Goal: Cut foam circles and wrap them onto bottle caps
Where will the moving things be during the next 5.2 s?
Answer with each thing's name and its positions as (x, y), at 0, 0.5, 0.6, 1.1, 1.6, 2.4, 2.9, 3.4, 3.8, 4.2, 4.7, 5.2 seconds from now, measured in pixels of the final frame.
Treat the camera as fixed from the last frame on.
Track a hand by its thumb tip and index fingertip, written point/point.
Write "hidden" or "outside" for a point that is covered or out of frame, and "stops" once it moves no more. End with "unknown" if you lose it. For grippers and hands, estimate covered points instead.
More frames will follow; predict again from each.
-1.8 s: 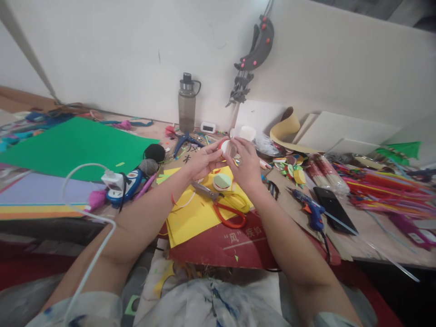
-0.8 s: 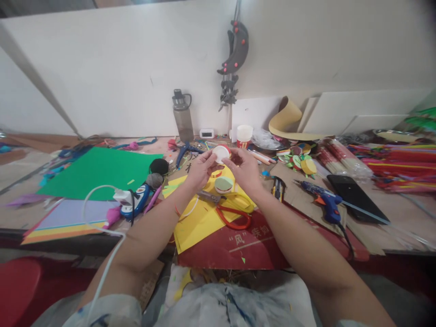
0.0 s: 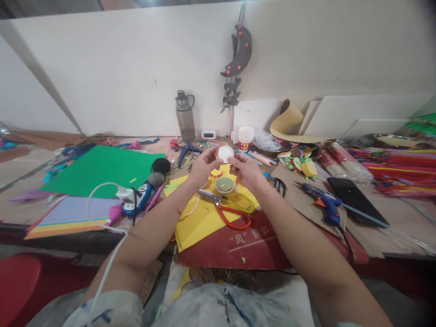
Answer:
shallow paper cup base with yellow circle: (224, 153) (220, 154) (220, 153) (220, 158) (222, 157) (223, 158) (222, 158) (222, 156) (220, 157) (217, 158) (216, 158) (223, 157)
white bottle cap: (225, 154) (223, 155) (224, 154) (224, 157) (226, 155) (228, 157) (226, 157) (227, 157) (228, 151) (235, 151) (226, 155) (227, 157)
left hand: (226, 161)/(223, 147) (222, 160)/(223, 146) (221, 159)/(224, 147) (218, 156)/(224, 152) (218, 150)/(225, 151) (220, 152)/(226, 148) (220, 154)/(225, 148) (220, 151)/(224, 146) (215, 147)/(224, 148) (224, 161)/(220, 155) (225, 159)/(221, 157) (221, 156)/(226, 150)
right hand: (226, 157)/(228, 157) (224, 158)/(227, 145) (221, 160)/(222, 146) (221, 164)/(222, 153) (225, 161)/(228, 151) (224, 165)/(225, 152) (223, 165)/(222, 150) (225, 165)/(227, 149) (228, 158)/(230, 148) (233, 154)/(237, 150) (226, 163)/(228, 148) (225, 164)/(227, 149)

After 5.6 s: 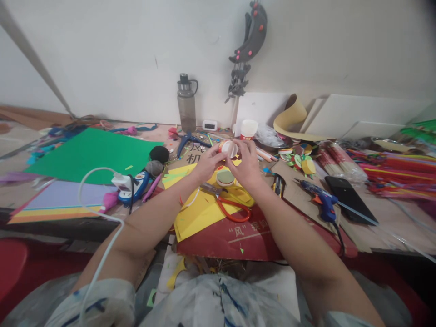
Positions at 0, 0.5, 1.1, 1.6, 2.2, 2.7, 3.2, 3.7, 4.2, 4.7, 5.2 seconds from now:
shallow paper cup base with yellow circle: (225, 149) (225, 149) (213, 145) (220, 146) (224, 146) (222, 147) (207, 139) (203, 132) stops
white bottle cap: (230, 149) (231, 147) (234, 161) (231, 163) (230, 165) (230, 165) (230, 165) (230, 165) hidden hidden hidden
scissors with red and yellow handles: (222, 194) (222, 194) (222, 194) (222, 194) (222, 194) (222, 194) (222, 194) (227, 194) (224, 161) (226, 166) (223, 168)
left hand: (230, 153)/(231, 145) (225, 144)/(229, 140) (217, 147)/(215, 142) (222, 150)/(218, 146) (223, 151)/(225, 144) (225, 151)/(222, 146) (210, 141)/(205, 138) (203, 135)/(196, 134) (204, 133)/(197, 129) (205, 131)/(201, 129) (206, 134)/(202, 127)
right hand: (227, 156)/(231, 140) (230, 152)/(232, 142) (233, 163)/(236, 158) (230, 166)/(232, 158) (228, 152)/(229, 143) (229, 149)/(230, 147) (229, 187)/(225, 183) (239, 206)/(229, 184) (207, 177)/(209, 158) (216, 171)/(213, 171) (215, 173)/(213, 176)

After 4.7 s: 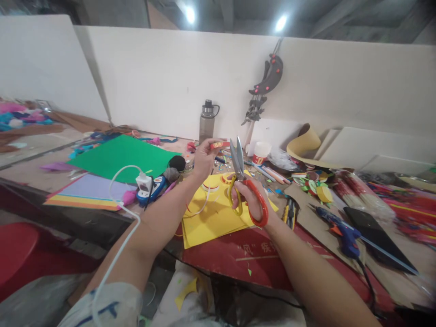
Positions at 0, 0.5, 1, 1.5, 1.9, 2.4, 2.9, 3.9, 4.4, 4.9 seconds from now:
shallow paper cup base with yellow circle: (220, 144) (222, 144) (223, 147) (222, 148) (230, 154) (242, 164) (232, 154) (222, 147) stops
scissors with red and yellow handles: (242, 178) (239, 179) (239, 180) (240, 179) (254, 172) (257, 171) (246, 175) (242, 179) (238, 181) (236, 182)
left hand: (225, 144)/(221, 143) (224, 147)/(221, 141) (226, 150)/(222, 142) (223, 151)/(220, 143) (232, 157)/(228, 146) (244, 169)/(245, 158) (231, 159)/(233, 149) (224, 150)/(218, 146) (224, 153)/(215, 146) (223, 157)/(216, 148)
right hand: (232, 180)/(228, 181) (231, 182)/(227, 187) (232, 180)/(228, 186) (233, 179)/(229, 186) (234, 175)/(246, 175) (238, 171)/(250, 170) (232, 173)/(240, 181) (231, 178)/(236, 187) (228, 179)/(236, 189) (225, 182)/(233, 191)

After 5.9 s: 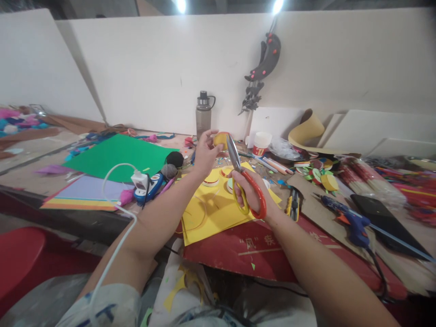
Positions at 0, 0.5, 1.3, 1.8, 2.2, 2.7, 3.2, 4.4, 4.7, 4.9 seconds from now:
left hand: (227, 145)/(217, 133) (225, 145)/(216, 135) (223, 146)/(223, 135) (225, 145)/(226, 136) (225, 143)/(225, 136) (223, 144)/(224, 136) (222, 146)/(221, 135) (224, 145)/(223, 137) (223, 145)/(221, 138) (219, 143)/(215, 135)

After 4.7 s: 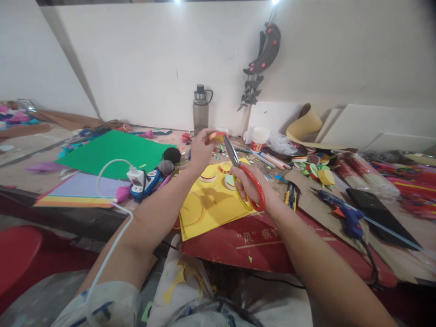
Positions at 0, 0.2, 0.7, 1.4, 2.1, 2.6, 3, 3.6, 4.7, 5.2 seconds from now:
scissors with red and yellow handles: (238, 167) (235, 165) (249, 157) (246, 159) stops
right hand: (227, 168)/(237, 177) (223, 167)/(235, 178) (251, 165)/(247, 156) (247, 166)/(246, 158) (249, 167)/(245, 159) (247, 168)/(242, 158) (248, 166)/(245, 158) stops

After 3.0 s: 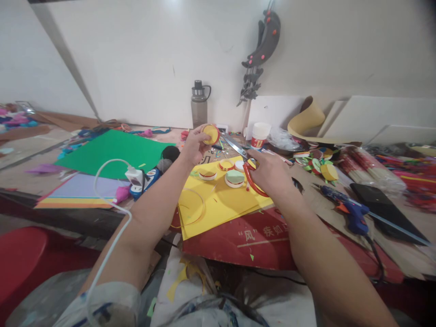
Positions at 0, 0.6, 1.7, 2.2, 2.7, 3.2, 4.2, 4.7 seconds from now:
shallow paper cup base with yellow circle: (210, 134) (211, 135) (216, 139) (218, 139) (217, 138) (216, 135) (216, 138) (217, 139)
left hand: (211, 140)/(213, 126) (212, 140)/(216, 128) (219, 143)/(221, 135) (219, 144)/(219, 137) (218, 143)/(220, 136) (217, 141)/(219, 128) (219, 142)/(220, 132) (220, 145)/(219, 136)
right hand: (248, 163)/(246, 154) (249, 163)/(247, 156) (248, 163)/(246, 156) (249, 163)/(247, 156) (249, 164)/(247, 156) (252, 159)/(250, 149) (257, 160)/(250, 149) (257, 161)/(250, 153)

